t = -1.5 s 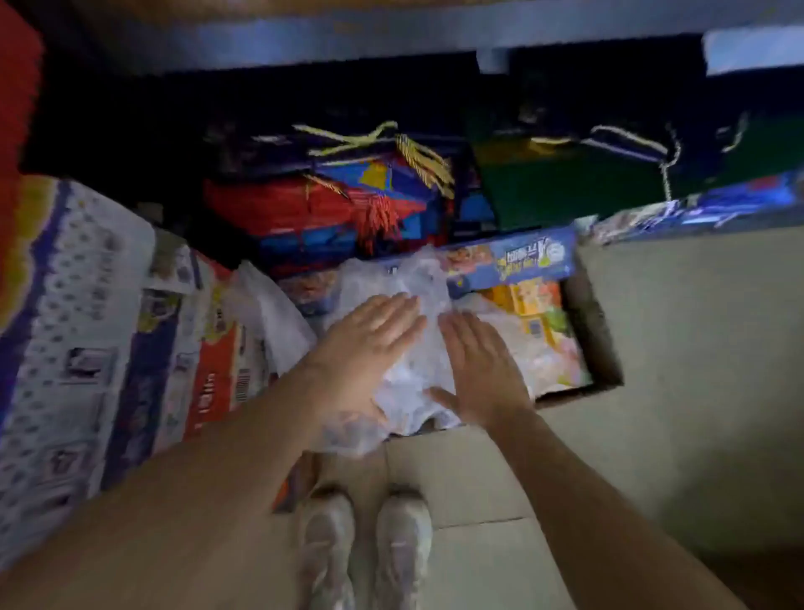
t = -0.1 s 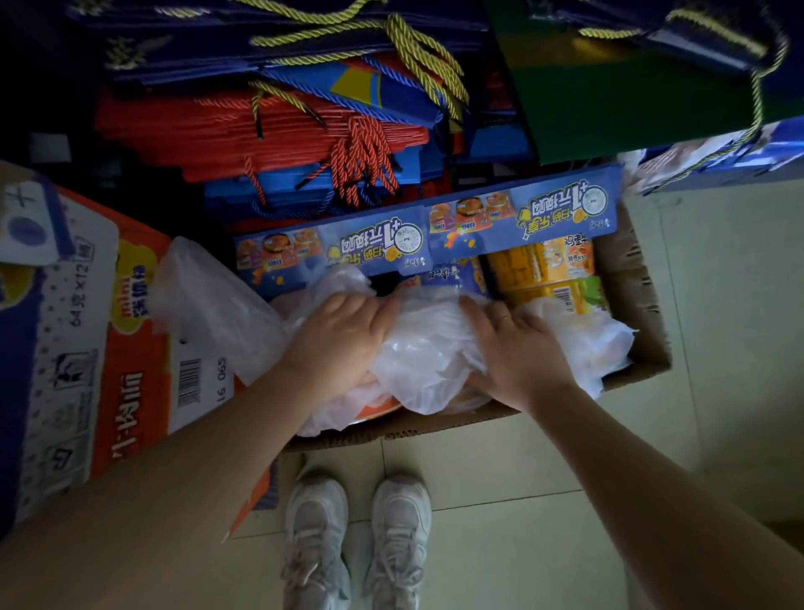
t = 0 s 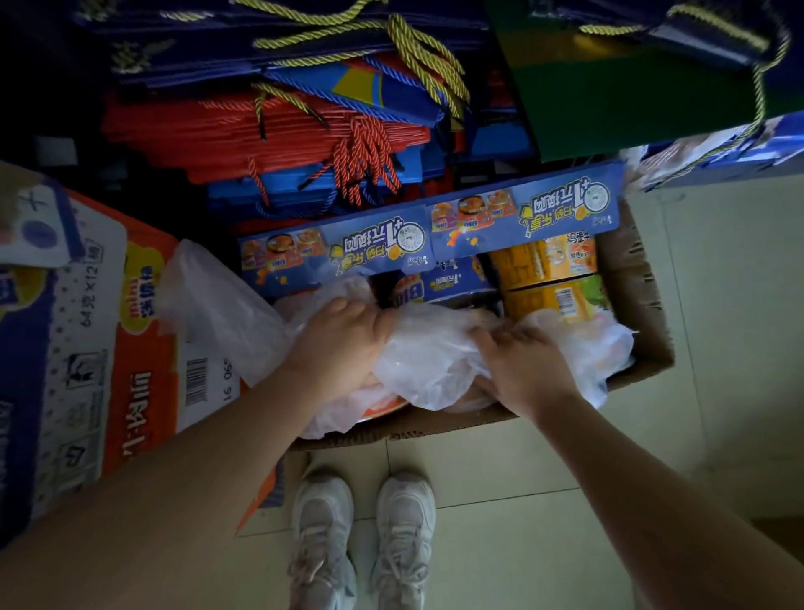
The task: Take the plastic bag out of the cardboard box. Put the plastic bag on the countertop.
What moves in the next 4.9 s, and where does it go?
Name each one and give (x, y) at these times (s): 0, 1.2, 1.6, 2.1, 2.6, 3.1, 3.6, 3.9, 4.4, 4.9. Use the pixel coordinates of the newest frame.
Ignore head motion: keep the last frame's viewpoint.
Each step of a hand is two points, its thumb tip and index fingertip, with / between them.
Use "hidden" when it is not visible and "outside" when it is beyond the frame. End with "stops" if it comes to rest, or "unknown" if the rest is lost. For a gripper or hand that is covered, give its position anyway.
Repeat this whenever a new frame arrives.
translucent white plastic bag: (412, 352) (424, 338) (427, 356) (416, 360) (397, 375) (392, 420) (411, 391) (591, 562) hidden hidden
left hand: (350, 373)/(368, 324) (350, 343)/(352, 336) (331, 357)/(366, 349) (310, 404)/(325, 352) (388, 319)/(358, 269) (439, 405)/(436, 293) (348, 381)/(387, 330) (437, 441)/(487, 346) unknown
right hand: (486, 386)/(480, 335) (484, 352)/(545, 266) (493, 398)/(459, 302) (508, 364)/(489, 330) (445, 388)/(470, 282) (442, 356)/(473, 273) (522, 386)/(518, 349) (745, 486)/(761, 430) unknown

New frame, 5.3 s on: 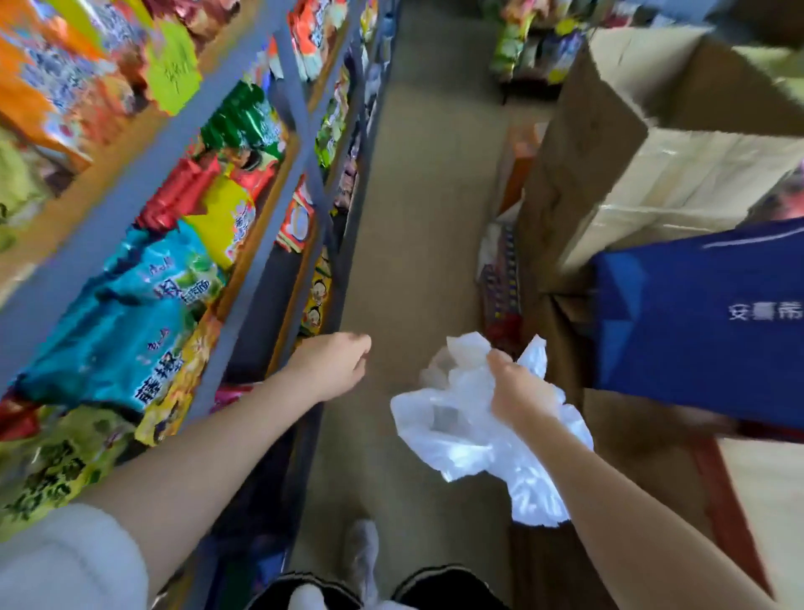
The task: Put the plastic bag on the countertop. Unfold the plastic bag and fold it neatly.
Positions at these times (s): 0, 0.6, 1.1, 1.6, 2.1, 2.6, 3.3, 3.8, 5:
translucent white plastic bag: (477, 425) (494, 178) (493, 88) (541, 39) (596, 16) (638, 21) (676, 43) (683, 38) outside
left hand: (362, 352)/(358, 353) (400, 140)/(397, 143) (426, 56)/(424, 61) (495, 5)/(499, 6) outside (626, 8)/outside (653, 62)/(681, 52) (649, 61)/(679, 49) outside
right hand: (503, 383)/(494, 348) (514, 154)/(519, 135) (507, 74)/(517, 67) (554, 23)/(568, 22) (607, 10)/(632, 1) (659, 20)/(675, 36) (690, 27)/(701, 33) (696, 34)/(683, 42) outside

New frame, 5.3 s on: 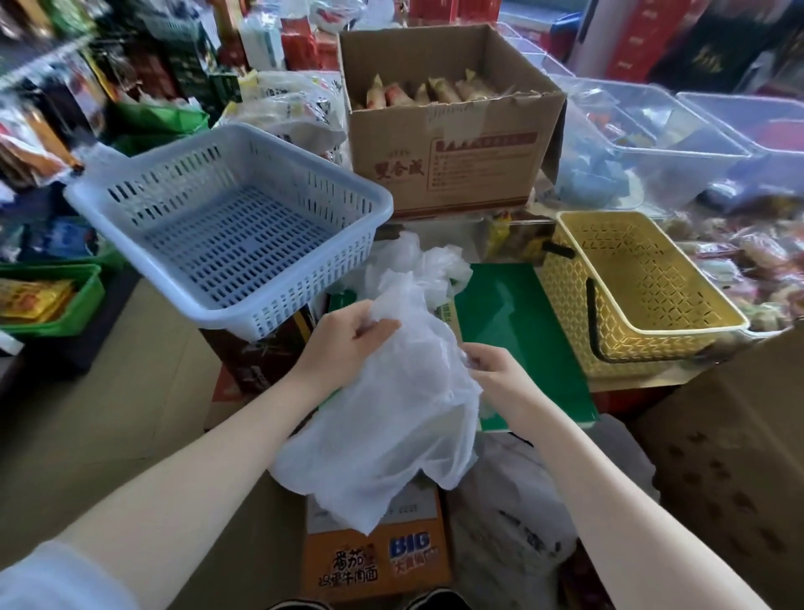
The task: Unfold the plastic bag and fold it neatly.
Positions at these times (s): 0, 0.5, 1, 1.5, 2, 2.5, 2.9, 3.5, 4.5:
translucent white plastic bag: (389, 409) (277, 480) (272, 516) (257, 543) (226, 556) (351, 546) (486, 528) (528, 513) (538, 526)
left hand: (396, 317)/(364, 340) (270, 394)/(263, 428) (204, 493)/(215, 485) (174, 478)/(189, 488) (191, 424)/(208, 448) (280, 435)/(296, 399) (484, 480)/(481, 446) (508, 458)/(508, 460) (543, 469)/(524, 471)
right hand: (444, 374)/(438, 373) (380, 397)/(388, 374) (314, 381)/(323, 416) (306, 402)/(310, 433) (281, 516)/(290, 519) (403, 479)/(408, 489) (503, 481)/(503, 447) (617, 443)/(618, 442) (581, 484)/(572, 446)

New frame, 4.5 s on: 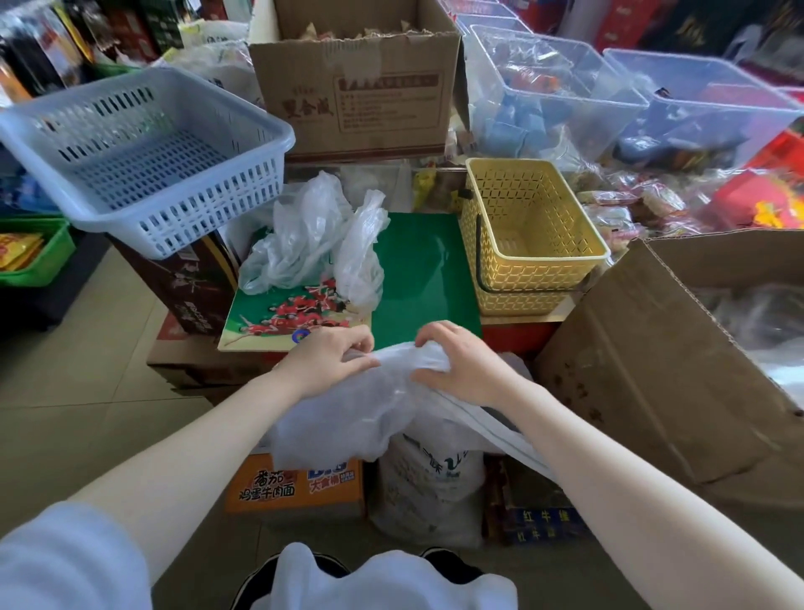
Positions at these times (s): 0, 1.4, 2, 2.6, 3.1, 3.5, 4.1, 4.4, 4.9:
translucent white plastic bag: (371, 405) (352, 396) (354, 404) (362, 390) (391, 405) (354, 387) (324, 346) (327, 337) (314, 335)
crumpled white plastic bag: (297, 236) (297, 236) (297, 236) (297, 236) (297, 236) (297, 236) (304, 221) (319, 206) (302, 223)
left hand: (380, 359)/(362, 359) (361, 313)/(348, 274) (333, 292)/(336, 308) (300, 311)/(304, 312) (367, 367)/(326, 359) (311, 330)/(299, 324) (322, 264)/(309, 237) (338, 246)/(337, 231) (330, 311)/(333, 301)
right hand: (413, 372)/(416, 345) (359, 329)/(364, 328) (378, 343)/(394, 330) (399, 345)/(415, 354) (414, 377)/(435, 372) (405, 335)/(412, 338) (360, 291)/(358, 286) (373, 279)/(379, 281) (344, 304)/(356, 294)

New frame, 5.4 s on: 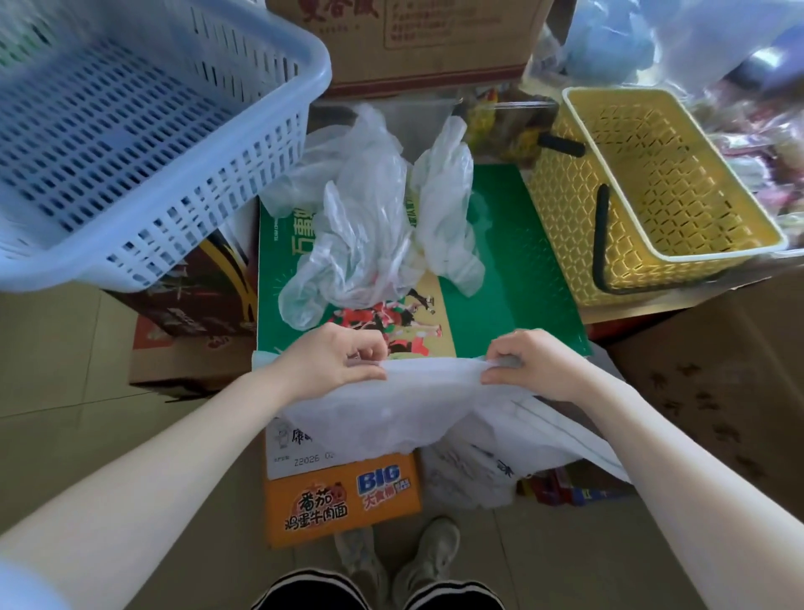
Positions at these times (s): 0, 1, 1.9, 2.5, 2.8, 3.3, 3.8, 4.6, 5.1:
translucent white plastic bag: (389, 402) (393, 372) (389, 357) (374, 367) (384, 363) (377, 357) (383, 370) (418, 410) (412, 414)
left hand: (388, 373)/(383, 369) (359, 326)/(324, 348) (345, 305)/(315, 331) (346, 285)/(328, 280) (334, 316)/(332, 299) (339, 361)/(332, 318) (339, 439)/(343, 443) (280, 448)/(277, 450) (440, 480)/(408, 423)
right hand: (475, 378)/(500, 374) (565, 324)/(567, 314) (545, 305)/(535, 298) (407, 317)/(412, 280) (434, 300)/(442, 267) (396, 387)/(405, 343) (403, 376)/(406, 332) (550, 437)/(532, 417) (561, 439)/(548, 414)

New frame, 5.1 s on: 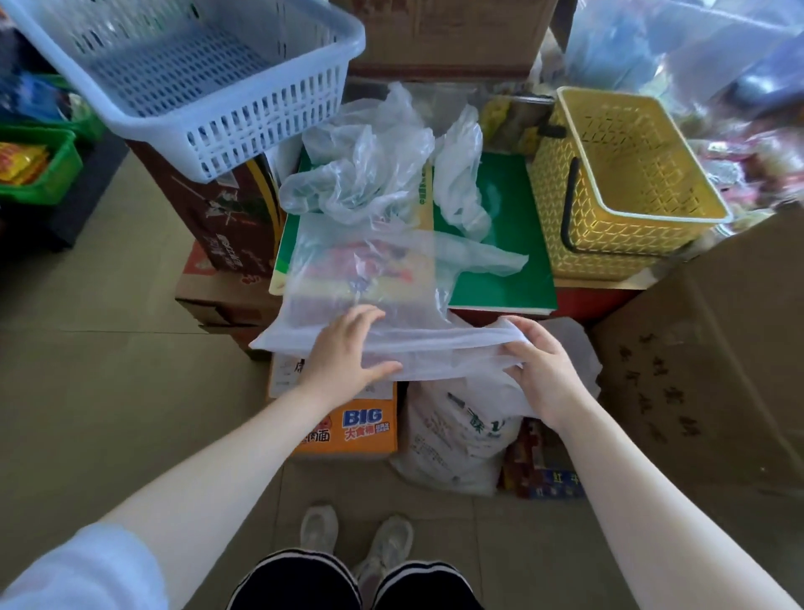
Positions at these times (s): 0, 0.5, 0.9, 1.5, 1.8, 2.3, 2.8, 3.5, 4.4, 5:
translucent white plastic bag: (383, 302) (412, 317) (410, 310) (365, 330) (293, 366) (290, 354) (340, 288) (403, 239) (406, 259) (402, 263)
left hand: (397, 358)/(380, 314) (346, 349)/(364, 340) (366, 337)/(338, 307) (305, 345)/(285, 344) (243, 328)/(234, 314) (218, 260)/(228, 288) (309, 213)/(308, 251) (352, 183)/(348, 164) (366, 232)/(344, 197) (355, 334)/(356, 333)
right hand: (500, 340)/(493, 319) (536, 390)/(545, 343) (433, 366)/(417, 354) (326, 319)/(309, 309) (268, 306)/(286, 308) (346, 303)/(380, 314) (349, 253)/(348, 245) (487, 209)/(482, 213) (438, 288)/(445, 264) (416, 332)/(426, 283)

